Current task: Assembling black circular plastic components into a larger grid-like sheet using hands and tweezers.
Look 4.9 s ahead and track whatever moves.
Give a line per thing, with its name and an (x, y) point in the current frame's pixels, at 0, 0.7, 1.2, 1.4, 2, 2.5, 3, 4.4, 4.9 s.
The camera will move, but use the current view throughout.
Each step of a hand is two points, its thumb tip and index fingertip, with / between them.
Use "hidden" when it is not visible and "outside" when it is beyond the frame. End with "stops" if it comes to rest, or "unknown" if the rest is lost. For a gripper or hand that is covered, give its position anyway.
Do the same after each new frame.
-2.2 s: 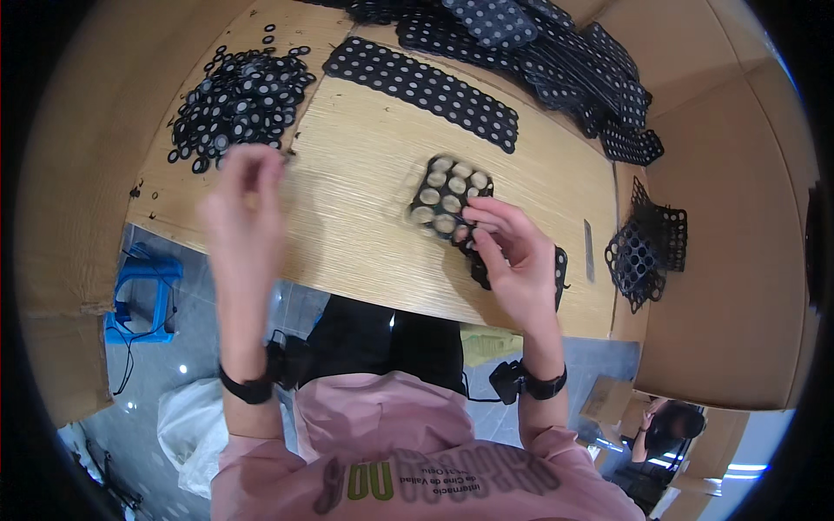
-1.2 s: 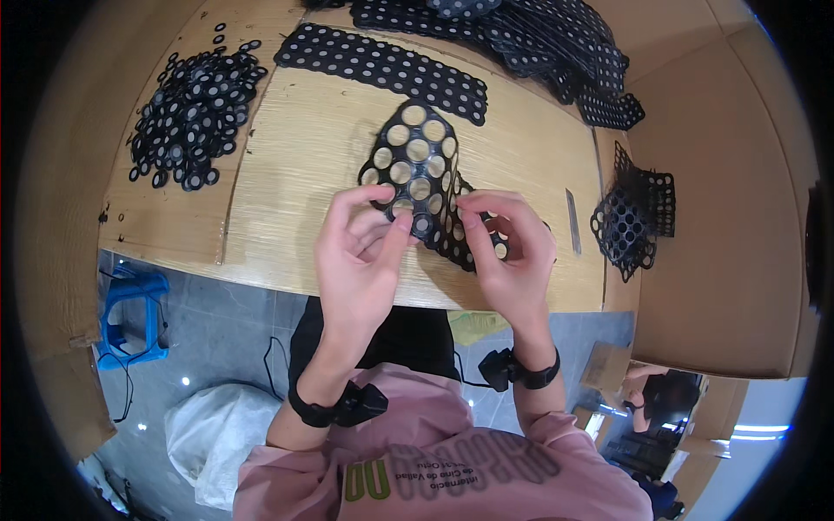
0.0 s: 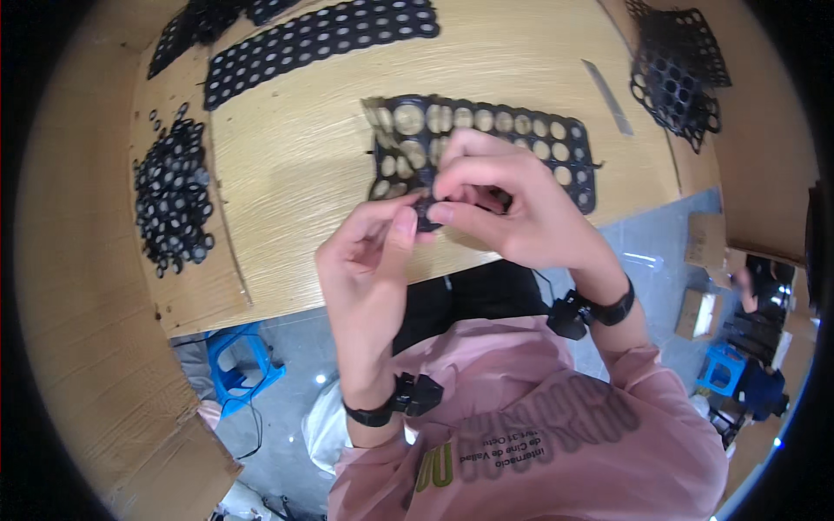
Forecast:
black perforated rubber sheet: (467, 137) (455, 139) (474, 125) (461, 123) (445, 127) (444, 135) (465, 130) (429, 136) (445, 137)
small black ring: (425, 212) (214, 246) (164, 253) hidden hidden hidden hidden hidden hidden
small black ring: hidden hidden hidden hidden (396, 202) (352, 214) (166, 235) hidden hidden
small black ring: hidden hidden hidden hidden hidden hidden hidden (395, 189) (415, 206)
left hand: (408, 211)/(416, 199) (203, 248)/(214, 239) (169, 233)/(162, 236) (173, 231)/(167, 233) (407, 212)/(380, 193) (338, 217)/(338, 207) (168, 230)/(163, 233) (397, 201)/(375, 174) (412, 224)/(399, 199)
right hand: (439, 221)/(443, 203) (456, 163)/(457, 161) (419, 173)/(437, 165) (415, 176)/(443, 166) (420, 198)/(435, 180) (427, 203)/(443, 177) (437, 163)/(452, 147) (424, 212)/(426, 197) (431, 226)/(427, 203)

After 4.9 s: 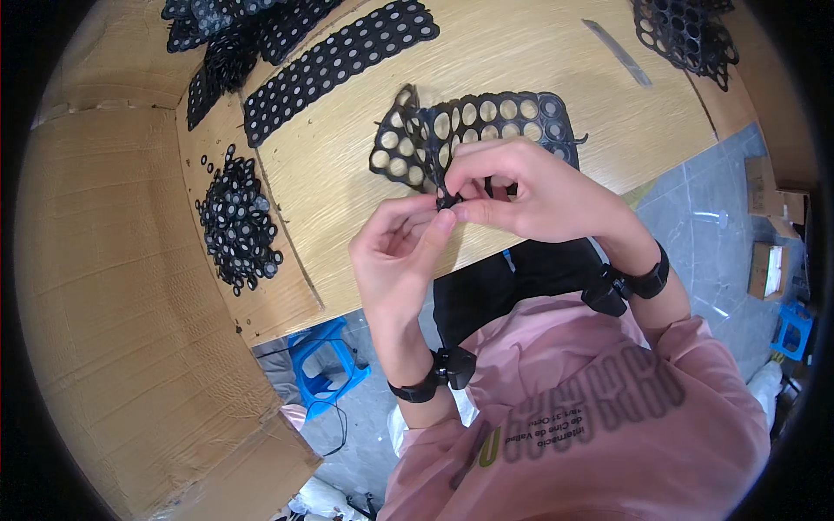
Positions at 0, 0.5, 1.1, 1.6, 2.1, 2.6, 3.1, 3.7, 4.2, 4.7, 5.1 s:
black perforated rubber sheet: (459, 134) (457, 140) (469, 130) (482, 118) (480, 132) (475, 151) (484, 133) (461, 128) (465, 142) (457, 151) (479, 148)
small black ring: (446, 202) (446, 206) (209, 239) hidden hidden hidden hidden hidden hidden hidden hidden
small black ring: hidden hidden hidden (478, 171) (479, 203) (415, 214) (213, 234) hidden hidden hidden hidden
small black ring: hidden hidden hidden hidden hidden hidden hidden (470, 184) (465, 201) (407, 215) (201, 253)
left hand: (447, 219)/(432, 198) (433, 205)/(436, 201) (207, 241)/(206, 243) (395, 203)/(383, 185) (475, 215)/(457, 191) (388, 208)/(398, 204) (213, 232)/(210, 237) (468, 201)/(449, 178) (458, 214)/(444, 201) (397, 211)/(400, 206) (198, 260)/(198, 257)
right hand: (461, 218)/(456, 198) (475, 215)/(474, 197) (503, 178)/(502, 161) (503, 180)/(493, 148) (503, 207)/(516, 164) (504, 214)/(524, 176) (510, 178)/(513, 138) (498, 193)/(467, 144) (499, 203)/(465, 173) (494, 207)/(460, 178) (523, 187)/(480, 149)

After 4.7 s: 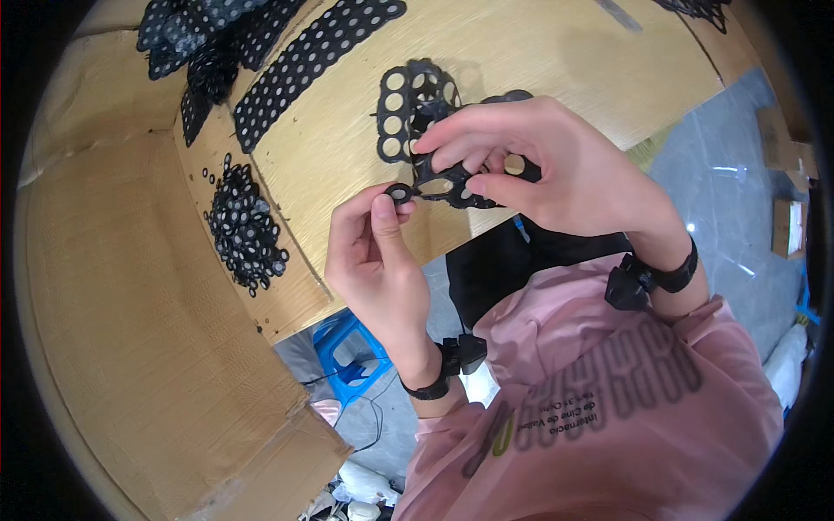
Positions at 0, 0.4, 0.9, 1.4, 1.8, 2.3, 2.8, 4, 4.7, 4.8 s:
black perforated rubber sheet: (437, 120) (458, 114) (434, 103) (438, 94) (457, 99) (477, 97) (454, 105) (432, 154) (475, 133) (475, 133)
small black ring: (397, 194) (212, 260) hidden hidden hidden hidden hidden hidden hidden hidden
small black ring: hidden hidden hidden (450, 160) (458, 158) (484, 164) (475, 188) (527, 196) (532, 176) (527, 179)
left hand: (385, 192)/(390, 186) (209, 267)/(209, 264) (272, 225)/(266, 211) (451, 173)/(380, 156) (457, 176)/(405, 153) (482, 182)/(471, 160) (462, 198)/(469, 177) (510, 205)/(527, 198) (522, 179)/(540, 173) (506, 180)/(524, 172)
right hand: (485, 175)/(443, 148) (514, 149)/(459, 114) (474, 153)/(433, 116) (487, 180)/(449, 137) (494, 187)/(500, 157) (511, 187)/(507, 158) (504, 197)/(500, 176) (537, 202)/(528, 186) (570, 191)/(568, 172) (567, 185)/(565, 165)

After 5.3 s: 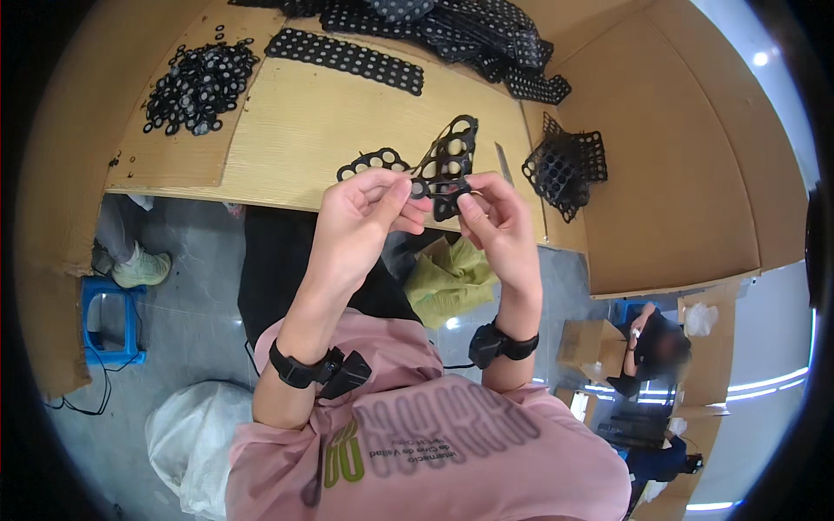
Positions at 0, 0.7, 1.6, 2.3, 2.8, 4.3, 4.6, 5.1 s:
black perforated rubber sheet: (433, 164) (451, 184) (449, 160) (446, 164) (441, 165) (452, 138) (449, 146) (435, 150)
small black ring: (417, 189) (175, 75) hidden hidden hidden hidden hidden hidden
small black ring: hidden hidden (459, 180) (443, 198) (434, 200) (465, 169) (452, 176) (440, 191)
left hand: (404, 180)/(413, 182) (177, 77)/(175, 81) (443, 183)/(447, 170) (442, 209)/(431, 201) (427, 204)/(429, 205) (455, 180)/(461, 162) (446, 189)/(441, 170) (435, 193)/(431, 188)
right hand: (456, 199)/(458, 189) (498, 209)/(499, 195) (459, 191)/(476, 178) (450, 208)/(457, 184) (439, 212)/(444, 192) (466, 187)/(462, 152) (465, 195)/(455, 150) (455, 214)/(441, 158)

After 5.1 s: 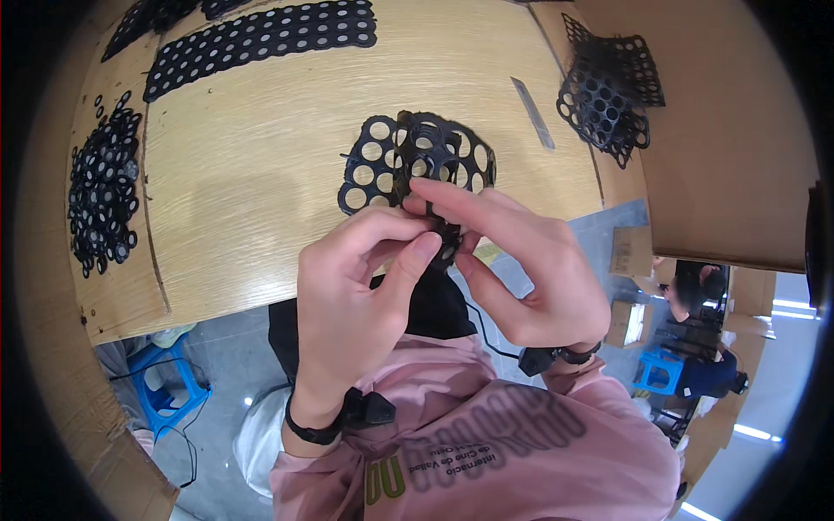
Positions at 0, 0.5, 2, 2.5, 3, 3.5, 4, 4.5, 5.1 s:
black perforated rubber sheet: (417, 159) (413, 156) (421, 157) (431, 166) (428, 164) (456, 174) (447, 181) (422, 188) (409, 161)
small black ring: (443, 237) (437, 230) (454, 221) (467, 229) (420, 215) (94, 216) (87, 245) hidden hidden
left hand: (436, 243)/(428, 231) (436, 228)/(425, 212) (450, 219)/(445, 202) (460, 238)/(456, 220) (410, 215)/(411, 210) (96, 222)/(94, 214) (92, 244)/(88, 242) (470, 273)/(469, 257) (427, 226)/(414, 215)
right hand: (476, 260)/(429, 185) (435, 267)/(423, 192) (455, 232)/(462, 227) (466, 223)/(478, 243) (464, 209)/(472, 227) (509, 197)/(511, 201) (506, 195)/(500, 184) (498, 249)/(475, 214) (485, 220)/(490, 184)

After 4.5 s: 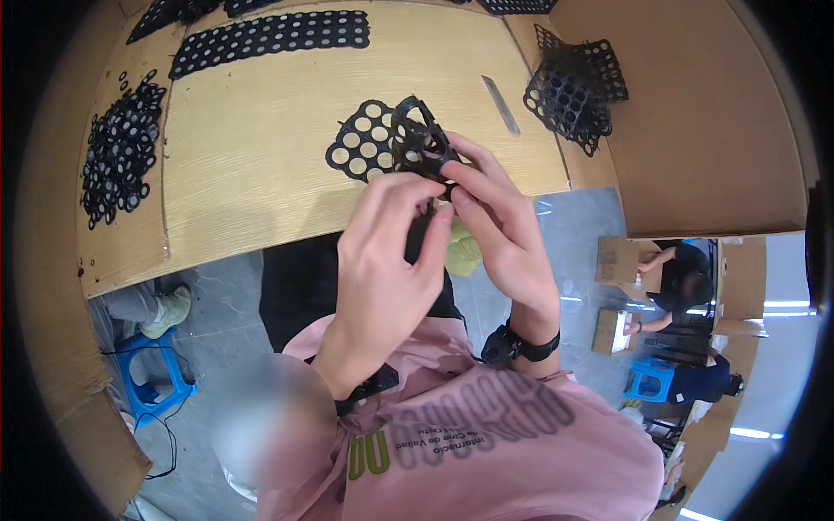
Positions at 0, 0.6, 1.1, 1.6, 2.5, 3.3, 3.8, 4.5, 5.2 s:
black perforated rubber sheet: (397, 141) (389, 125) (396, 128) (409, 134) (412, 148) (461, 178) (524, 181) (444, 153) (404, 176)
small black ring: hidden hidden (431, 183) (425, 193) (422, 206) (246, 174) (86, 186) hidden hidden
left hand: (437, 209)/(434, 190) (403, 178)/(392, 166) (421, 191)/(413, 156) (429, 207)/(423, 169) (420, 217)/(413, 196) (236, 175)/(246, 166) (87, 184)/(82, 187) (395, 150)/(386, 137) (347, 147)/(331, 125)
right hand: (461, 194)/(442, 167) (451, 173)/(454, 145) (442, 189)/(428, 168) (436, 192)/(425, 180) (434, 210)/(424, 183) (531, 229)/(530, 212) (626, 205)/(634, 194) (418, 123)/(392, 91) (505, 115)/(508, 104)

